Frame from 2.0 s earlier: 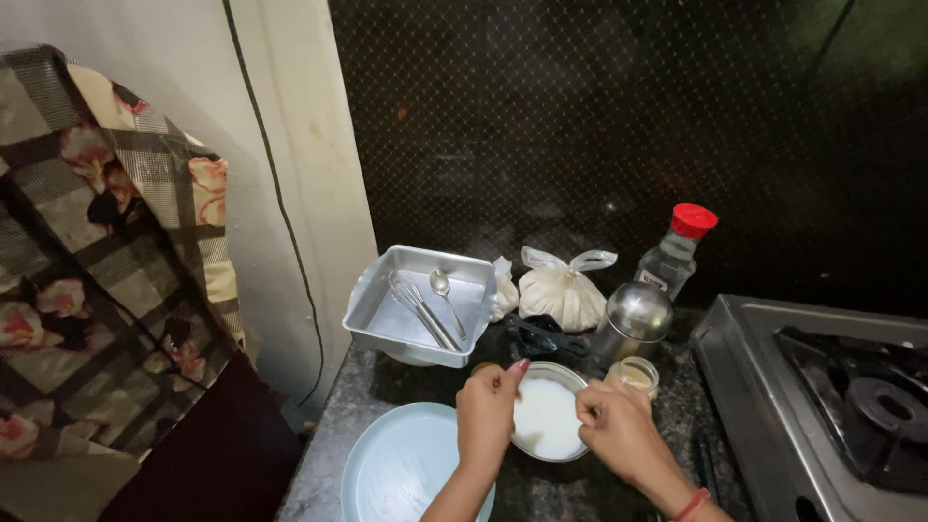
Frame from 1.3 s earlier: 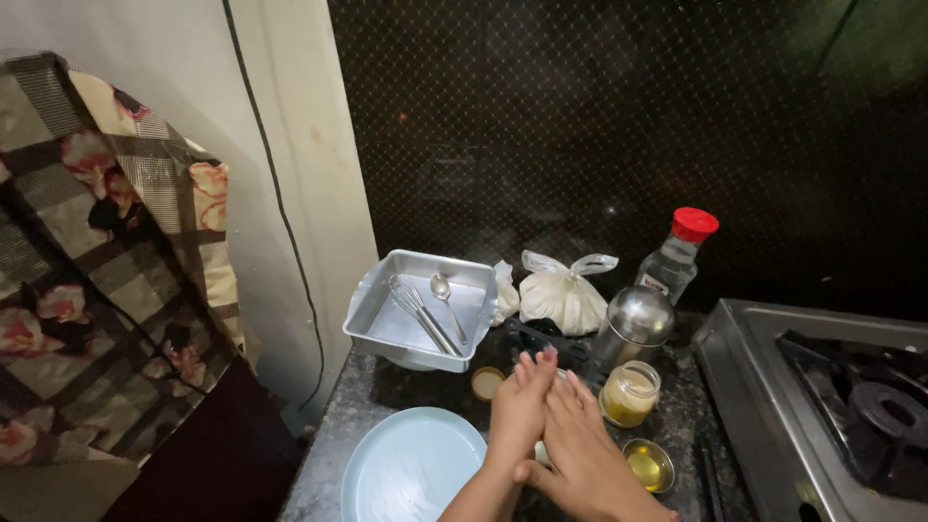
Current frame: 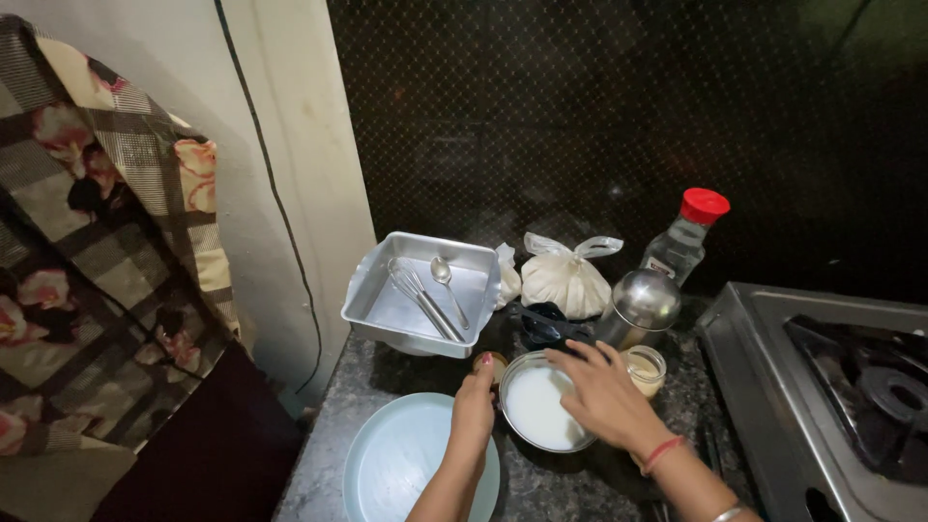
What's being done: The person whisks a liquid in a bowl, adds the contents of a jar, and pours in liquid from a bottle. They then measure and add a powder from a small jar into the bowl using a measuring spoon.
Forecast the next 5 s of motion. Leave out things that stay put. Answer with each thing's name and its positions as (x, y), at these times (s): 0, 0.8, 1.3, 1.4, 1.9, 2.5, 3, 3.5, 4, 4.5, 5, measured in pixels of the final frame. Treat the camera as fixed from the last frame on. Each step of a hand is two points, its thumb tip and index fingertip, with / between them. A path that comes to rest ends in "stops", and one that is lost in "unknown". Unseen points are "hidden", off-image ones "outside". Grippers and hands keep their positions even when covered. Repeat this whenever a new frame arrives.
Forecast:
left hand: (485, 357)/(499, 385) (486, 358)/(502, 378) (486, 353)/(484, 362) (494, 363)/(489, 367) (485, 386)/(490, 371) (484, 383)/(486, 370) (489, 381)/(493, 371) (483, 382)/(484, 374) (502, 389)/(493, 370) (503, 400)/(500, 388) (532, 427)/(531, 414)
right hand: (564, 396)/(549, 350) (564, 410)/(551, 364) (577, 416)/(568, 362) (576, 445)/(567, 374) (552, 460)/(560, 411) (566, 455)/(568, 437) (567, 448)/(575, 438) (565, 448)/(572, 418) (541, 338)/(559, 310) (552, 335)/(577, 287) (573, 323)/(567, 297)

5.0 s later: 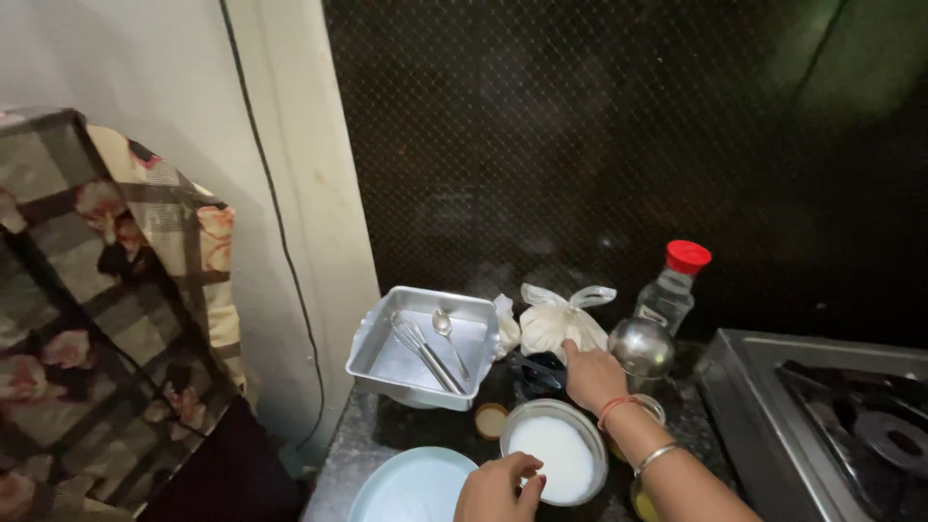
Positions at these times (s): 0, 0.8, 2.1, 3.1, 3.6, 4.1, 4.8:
black measuring spoon: (552, 371) (571, 366) (543, 370) (507, 442) (490, 476) (559, 424) (640, 405)
left hand: (538, 481)/(536, 467) (540, 334)/(548, 338) (548, 389)/(534, 347) (515, 420)/(511, 366) (510, 401)/(516, 382) (559, 428)/(561, 392) (626, 389)/(614, 386)
right hand: (576, 373)/(568, 346) (605, 388)/(595, 375) (548, 410)/(555, 342) (580, 395)/(564, 368) outside/(549, 514) (585, 453)/(581, 400) (687, 435)/(676, 419)

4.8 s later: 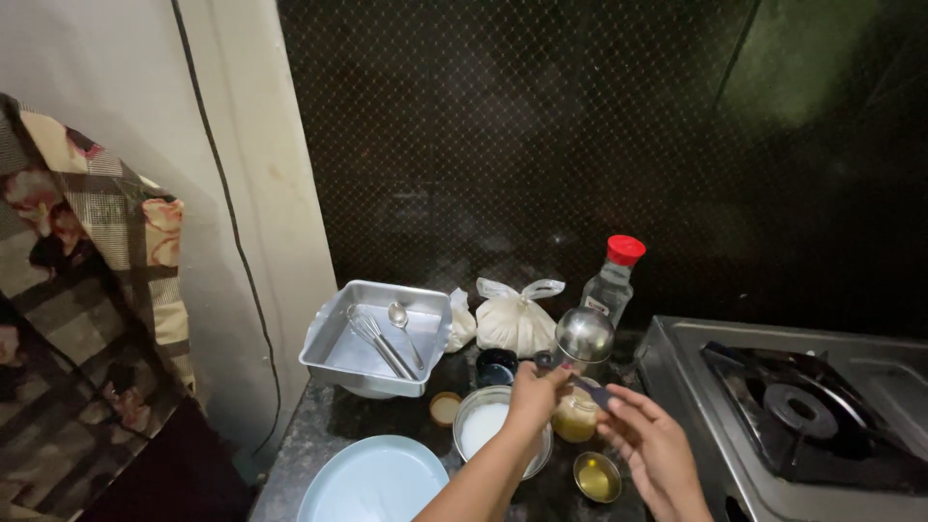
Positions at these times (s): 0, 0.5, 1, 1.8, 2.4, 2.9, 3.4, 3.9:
small glass jar of beige powder: (576, 412) (577, 400) (582, 382) (545, 348) (539, 370) (522, 384) (520, 397) (517, 401)
black measuring spoon: (577, 380) (622, 376) (622, 370) (623, 355) (624, 357) (613, 358) (607, 380) (552, 398)
left hand: (565, 367)/(555, 366) (594, 423)/(562, 383) (596, 407)/(575, 365) (572, 369)/(550, 323) (560, 382)/(539, 331) (543, 394)/(524, 343) (531, 415)/(524, 361) (526, 428)/(526, 373)
right hand: (617, 404)/(608, 391) (676, 385)/(660, 378) unknown

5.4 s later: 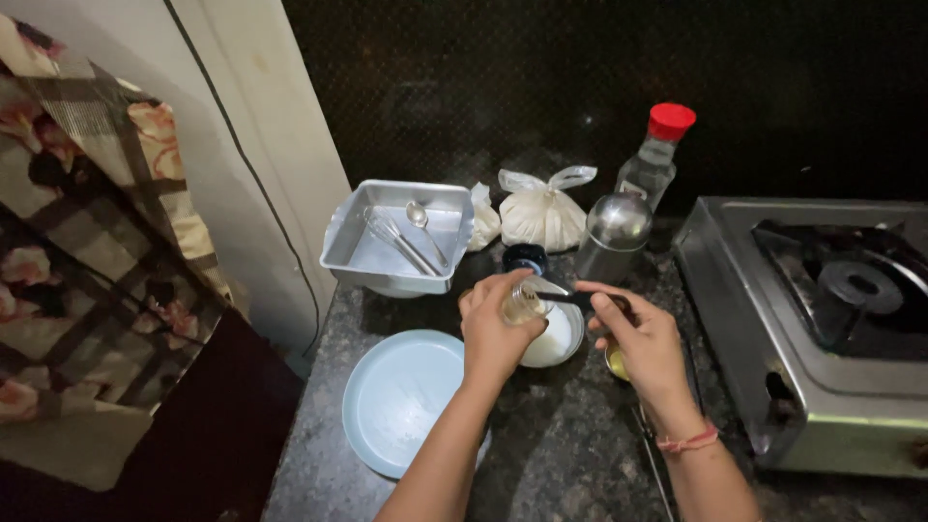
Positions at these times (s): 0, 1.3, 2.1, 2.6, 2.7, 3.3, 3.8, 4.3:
small glass jar of beige powder: (521, 304) (522, 307) (508, 299) (500, 296) (498, 297) (495, 295) (500, 298) (514, 305)
black measuring spoon: (573, 299) (566, 313) (574, 296) (587, 286) (587, 286) (564, 300) (582, 285) (551, 302)
left hand: (540, 327)/(528, 275) (538, 330)/(534, 274) (528, 321)/(511, 273) (520, 319)/(497, 272) (518, 319)/(495, 272) (515, 318)/(492, 272) (519, 321)/(499, 272) (525, 327)/(516, 273)
right hand: (596, 298)/(582, 288) (598, 302)/(577, 301) (620, 292)/(599, 287) (629, 284)/(612, 276) (623, 283)/(609, 274) (581, 328)/(569, 298) (621, 285)/(604, 275) (572, 293)/(557, 291)

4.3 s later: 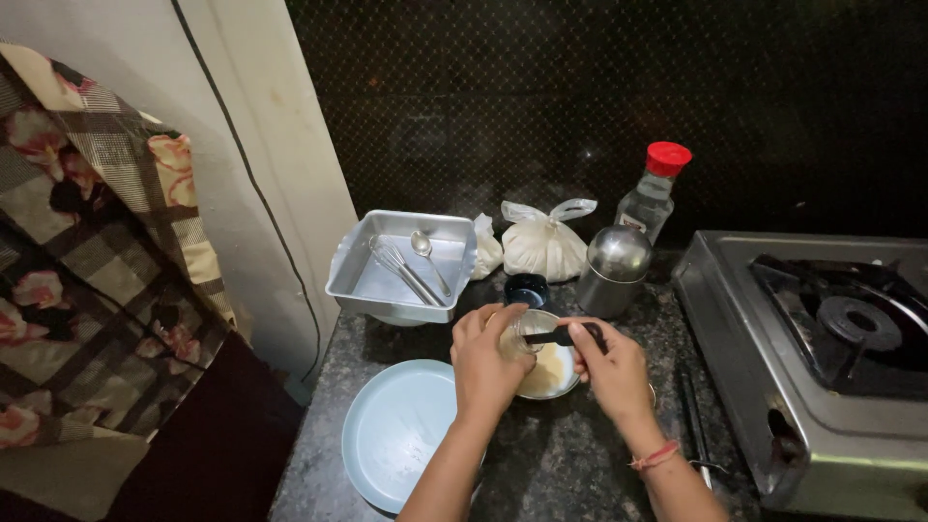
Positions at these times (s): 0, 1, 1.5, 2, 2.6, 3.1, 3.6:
small glass jar of beige powder: (518, 339) (510, 331) stops
black measuring spoon: (554, 336) (568, 327) (586, 315) (575, 329) (559, 326) (573, 320) (585, 315)
left hand: (528, 361)/(520, 308) (528, 356)/(512, 305) (521, 354)/(500, 304) (522, 352)/(500, 303) (526, 358)/(513, 306) (521, 353)/(506, 305) (520, 353)/(502, 305)
right hand: (575, 328)/(560, 325) (606, 318)/(586, 317) (626, 309)/(608, 303) (593, 348)/(576, 321) (580, 320)/(566, 313) (614, 316)/(594, 312) (610, 323)/(597, 306)

